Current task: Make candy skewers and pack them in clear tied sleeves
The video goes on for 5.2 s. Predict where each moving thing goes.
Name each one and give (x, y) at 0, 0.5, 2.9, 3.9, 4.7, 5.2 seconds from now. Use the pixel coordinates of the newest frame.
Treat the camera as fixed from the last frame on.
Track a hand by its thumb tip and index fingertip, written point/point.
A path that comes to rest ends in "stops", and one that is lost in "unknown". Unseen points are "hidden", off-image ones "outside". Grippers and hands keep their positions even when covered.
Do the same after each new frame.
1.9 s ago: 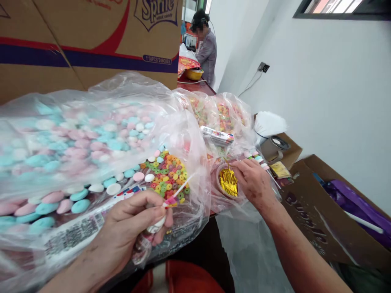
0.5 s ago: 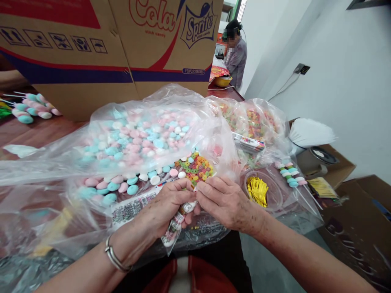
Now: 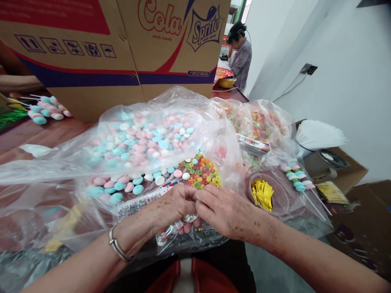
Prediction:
clear printed sleeve: (142, 203) (142, 203) (142, 203) (155, 203) (156, 203) (176, 199)
left hand: (200, 215)/(207, 217) (201, 192)/(203, 197) (122, 215)/(125, 200) (153, 194)/(163, 192) (159, 192)/(159, 198) (183, 194)/(173, 210)
right hand: (200, 213)/(202, 212) (203, 191)/(200, 192) (167, 244)/(173, 253) (186, 191)/(181, 173) (179, 192)/(174, 185) (199, 192)/(208, 202)

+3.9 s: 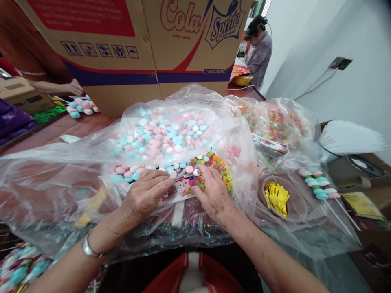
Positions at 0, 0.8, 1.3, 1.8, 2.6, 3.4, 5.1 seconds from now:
candy skewer with pink tip: (313, 184) (313, 184) (313, 184) (313, 184) (328, 179) (241, 188) (227, 206)
clear printed sleeve: (168, 194) (167, 193) (193, 191) (210, 190) (199, 187) (194, 192) (196, 220)
left hand: (166, 185)/(176, 185) (172, 184)/(172, 190) (195, 188)/(184, 202) (198, 189)/(205, 195) (200, 189)/(199, 199) (198, 188)/(196, 202) (211, 228)/(207, 226)
right hand: (197, 185)/(193, 168) (191, 185)/(186, 179) (211, 187)/(218, 198) (256, 182)/(250, 183) (365, 219)/(355, 213) (289, 203)/(280, 200) (269, 196)/(263, 198)

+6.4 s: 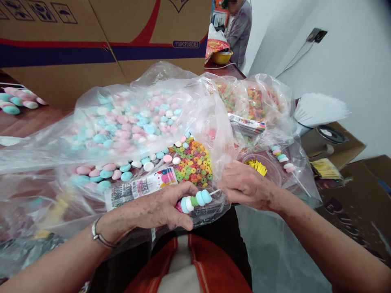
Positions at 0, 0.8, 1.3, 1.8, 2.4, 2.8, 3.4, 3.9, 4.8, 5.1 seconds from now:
candy skewer with pink tip: (191, 203) (178, 181) (172, 169) (156, 175) (160, 161) (156, 173) (152, 165) (147, 156) (156, 149) (173, 148)
clear printed sleeve: (164, 220) (149, 174) (141, 150) (133, 156) (151, 149) (148, 167) (155, 166) (155, 163) (158, 152) (174, 150)
left hand: (197, 229)/(199, 203) (196, 201)/(201, 193) (132, 174)/(129, 194) (152, 143)/(148, 150) (180, 159)/(177, 160) (142, 137)/(139, 145) (154, 144)/(155, 152) (162, 142)/(158, 153) (184, 163)/(199, 172) (189, 171)/(194, 181)
right hand: (223, 187)/(229, 196) (200, 200)/(196, 211) (198, 193)/(195, 204) (191, 203)/(185, 207) (184, 192)/(182, 203) (189, 197)/(184, 207) (189, 193)/(181, 197) (188, 192)/(183, 199) (187, 179)/(178, 185) (181, 174)/(184, 165)

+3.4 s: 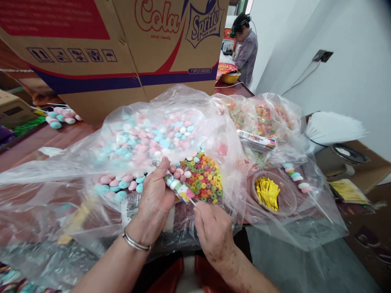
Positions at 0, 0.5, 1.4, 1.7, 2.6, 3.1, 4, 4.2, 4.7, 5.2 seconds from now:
candy skewer with pink tip: (169, 178) (165, 170) (173, 164) (188, 163) (156, 228) (172, 223) (198, 215) (203, 216) (203, 223) (195, 223)
clear printed sleeve: (171, 180) (171, 176) (175, 166) (189, 165) (159, 227) (175, 221) (199, 212) (204, 214) (204, 219) (197, 220)
gold twist tie: hidden hidden hidden hidden hidden hidden hidden (283, 174) (219, 193) (212, 195)
left hand: (171, 159)/(171, 166) (179, 158)/(175, 167) (198, 178)/(211, 187) (202, 186)/(206, 196) (181, 202)/(180, 195) unknown
right hand: (201, 209)/(194, 212) (200, 207)/(194, 214) (200, 194)/(191, 199) (195, 189)/(197, 180) (194, 215)/(193, 218) (212, 211)/(220, 225) (278, 188)/(273, 192) (284, 178)/(277, 181) (221, 194)/(220, 203) (217, 210)/(209, 204)

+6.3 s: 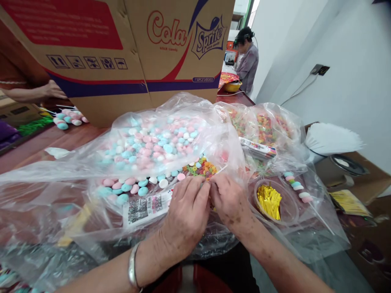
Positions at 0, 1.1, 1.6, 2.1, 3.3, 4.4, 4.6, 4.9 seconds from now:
candy skewer with blue tip: (297, 186) (297, 186) (297, 186) (297, 186) (297, 186) (297, 186) (301, 183) (335, 197)
clear printed sleeve: (150, 208) (150, 208) (150, 208) (150, 208) (156, 204) (185, 202) (188, 201) (182, 202)
left hand: (204, 202)/(212, 194) (130, 184)/(142, 188) unknown
right hand: (213, 184)/(210, 191) (159, 244)/(164, 260) (259, 196)/(255, 199) (216, 196)/(212, 198) (187, 189)/(184, 188) (315, 199)/(313, 199) (319, 206)/(314, 207) (363, 226)/(354, 221)

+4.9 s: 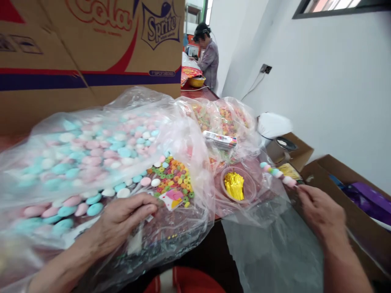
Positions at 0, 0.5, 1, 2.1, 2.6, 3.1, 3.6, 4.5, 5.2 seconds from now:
candy skewer with blue tip: (277, 173) (205, 192) (192, 203) (178, 216) (174, 213) (173, 216) (180, 225) (179, 227) (174, 239)
clear printed sleeve: (141, 213) (137, 225) (140, 231) (128, 240) (128, 238) (128, 255) (146, 271) (147, 267) (153, 271)
left hand: (155, 208)/(159, 213) (152, 214)/(156, 223) (157, 218)/(151, 231) (151, 226)/(142, 234) (151, 227)/(139, 237) (163, 241)/(160, 250) (179, 263)/(178, 256) (186, 258)/(187, 239) (196, 249)/(188, 229)
right hand: (295, 190)/(290, 188) (239, 191)/(231, 189) (227, 192)/(220, 193) (214, 201)/(210, 203) (211, 199)/(205, 200) (206, 200)/(202, 203) (204, 199)/(206, 203) (206, 199)/(212, 207) (190, 219)/(198, 221)

